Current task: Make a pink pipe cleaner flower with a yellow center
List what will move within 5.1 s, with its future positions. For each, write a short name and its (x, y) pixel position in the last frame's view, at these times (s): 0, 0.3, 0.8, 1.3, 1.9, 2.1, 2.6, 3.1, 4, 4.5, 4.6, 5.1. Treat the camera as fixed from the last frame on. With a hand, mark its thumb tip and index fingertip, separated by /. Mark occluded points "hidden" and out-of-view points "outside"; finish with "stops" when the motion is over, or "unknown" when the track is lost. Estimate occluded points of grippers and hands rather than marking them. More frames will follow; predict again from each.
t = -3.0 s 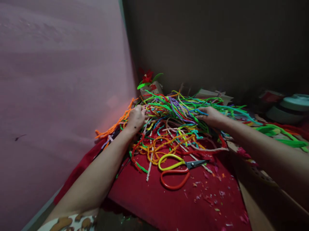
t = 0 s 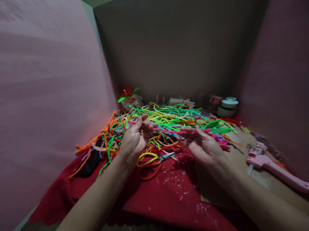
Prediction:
pink pipe cleaner: (170, 132) (173, 144) (176, 147) (185, 152) (190, 141) (186, 141) (187, 144) (183, 138) (180, 133) (181, 132) (180, 133) (177, 136)
left hand: (142, 118)/(147, 117) (149, 126)/(155, 125) (150, 133)/(153, 130) (154, 135)/(160, 134) (152, 125)/(157, 126) (155, 123)/(157, 121) (186, 141)/(186, 150) (191, 147)/(190, 141) (186, 136)/(183, 142) (189, 138)/(187, 140) (187, 138)/(186, 139) (183, 139)/(179, 143)
right hand: (195, 126)/(194, 129) (199, 126)/(194, 125) (209, 125)/(204, 121) (212, 124)/(210, 123) (194, 142)/(194, 132) (195, 137)/(193, 137) (191, 142)/(189, 139) (186, 147)/(182, 143) (186, 149)/(188, 148) (187, 149)/(188, 146) (185, 148)/(184, 148) (180, 153)/(186, 162)

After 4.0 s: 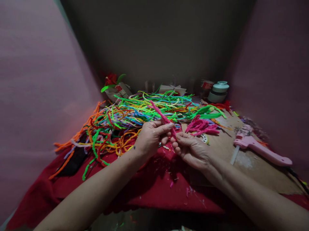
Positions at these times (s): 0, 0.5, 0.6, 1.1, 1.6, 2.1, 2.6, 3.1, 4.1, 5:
pink pipe cleaner: (168, 122) (169, 121) (169, 121) (165, 125) (166, 128) (172, 125) (177, 125) (180, 124) (177, 125) (172, 129)
left hand: (174, 125)/(172, 130) (177, 126)/(176, 128) (176, 126)/(174, 127) (172, 128)/(168, 132) (171, 128)/(167, 131) (174, 128)/(170, 131) (181, 142)/(177, 148) (180, 141)/(176, 148) (179, 139)/(175, 142) (172, 136)/(172, 137)
right hand: (174, 138)/(177, 137) (175, 138)/(177, 134) (173, 137)/(173, 137) (169, 142)/(175, 151) (169, 141)/(173, 144) (173, 135)/(172, 136) (176, 131)/(176, 133) (178, 131)/(180, 135) (177, 133)/(177, 134) (174, 141)/(181, 145)

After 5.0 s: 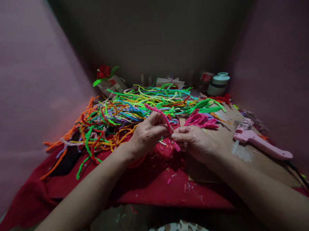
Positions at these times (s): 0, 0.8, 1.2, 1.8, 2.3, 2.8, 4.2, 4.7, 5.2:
pink pipe cleaner: (168, 124) (166, 127) (167, 129) (166, 126) (167, 132) (168, 121) (167, 122) (166, 130) (167, 136)
left hand: (169, 132)/(169, 133) (168, 136)/(171, 139) (168, 137)/(174, 138) (164, 138)/(167, 140) (170, 138)/(165, 143) (162, 135)/(168, 129) (171, 134)/(164, 137) (167, 137)/(164, 142) (168, 135)/(167, 138)
right hand: (171, 138)/(179, 142) (172, 142)/(174, 143) (172, 141)/(177, 143) (170, 141)/(173, 144) (176, 144)/(172, 146) (179, 130)/(180, 134) (174, 137)/(174, 146) (169, 136)/(169, 143) (167, 141)/(172, 146)

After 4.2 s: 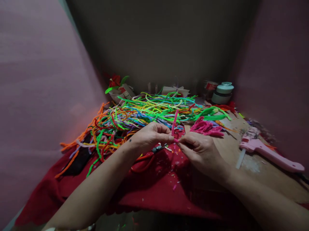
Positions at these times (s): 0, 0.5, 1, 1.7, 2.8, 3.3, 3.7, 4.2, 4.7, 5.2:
pink pipe cleaner: (174, 128) (173, 136) (174, 141) (179, 155) (183, 136) (186, 135) (187, 135) (189, 137) (184, 136) (177, 134)
left hand: (178, 140)/(171, 142) (174, 142)/(171, 147) (175, 140)/(174, 143) (175, 139)/(173, 140) (186, 145)/(181, 153) (183, 147)/(184, 147) (185, 146)/(182, 146) (178, 143)/(185, 137) (182, 149)/(189, 148) (181, 139)/(179, 137)
right hand: (180, 143)/(180, 151) (176, 141)/(176, 148) (174, 146)/(179, 151) (174, 148)/(177, 157) (179, 135)/(177, 133) (185, 131)/(184, 130) (188, 128)/(188, 127) (187, 129)/(188, 127) (183, 139)/(185, 136) (181, 141)/(178, 136)

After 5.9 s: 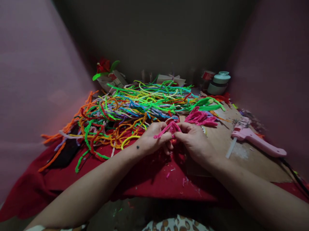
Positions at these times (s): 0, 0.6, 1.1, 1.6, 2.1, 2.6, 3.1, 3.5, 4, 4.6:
pink pipe cleaner: (170, 127) (179, 122) (180, 125) (176, 128) (173, 131) (175, 127) (175, 127) (173, 129) (176, 128) (177, 128)
left hand: (175, 135)/(174, 135) (173, 129)/(177, 127) (175, 136)/(184, 136) (171, 132)/(169, 136) (168, 140)/(167, 141) (174, 131)/(174, 129) (175, 135)/(172, 129) (177, 137)/(172, 130) (178, 141)/(178, 130) (177, 132)/(175, 135)
right hand: (173, 134)/(170, 131) (179, 125)/(180, 124) (179, 126)/(183, 128) (175, 130)/(181, 134) (174, 135)/(176, 139) (174, 130)/(177, 135) (173, 130)/(177, 137) (173, 130)/(175, 138) (175, 126)/(177, 132) (176, 124)/(176, 128)

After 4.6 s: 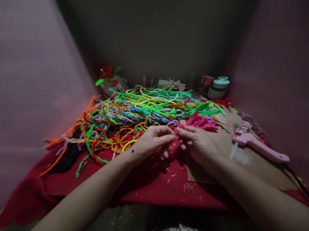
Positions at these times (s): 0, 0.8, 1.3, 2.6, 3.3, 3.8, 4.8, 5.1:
pink pipe cleaner: (177, 133) (174, 129) (173, 128) (175, 128) (177, 135) (176, 129) (172, 141) (173, 140)
left hand: (177, 137)/(175, 140) (174, 133)/(171, 137) (176, 133)/(173, 133) (175, 134)/(175, 133) (176, 141)/(172, 144) (176, 138)/(174, 143) (175, 138)/(173, 138) (177, 138)/(176, 137)
right hand: (176, 129)/(177, 133) (180, 126)/(184, 128) (178, 129)/(180, 131) (176, 130)/(177, 132) (181, 125)/(184, 129) (174, 132)/(172, 132) (168, 145)/(173, 152) (168, 147)/(174, 152)

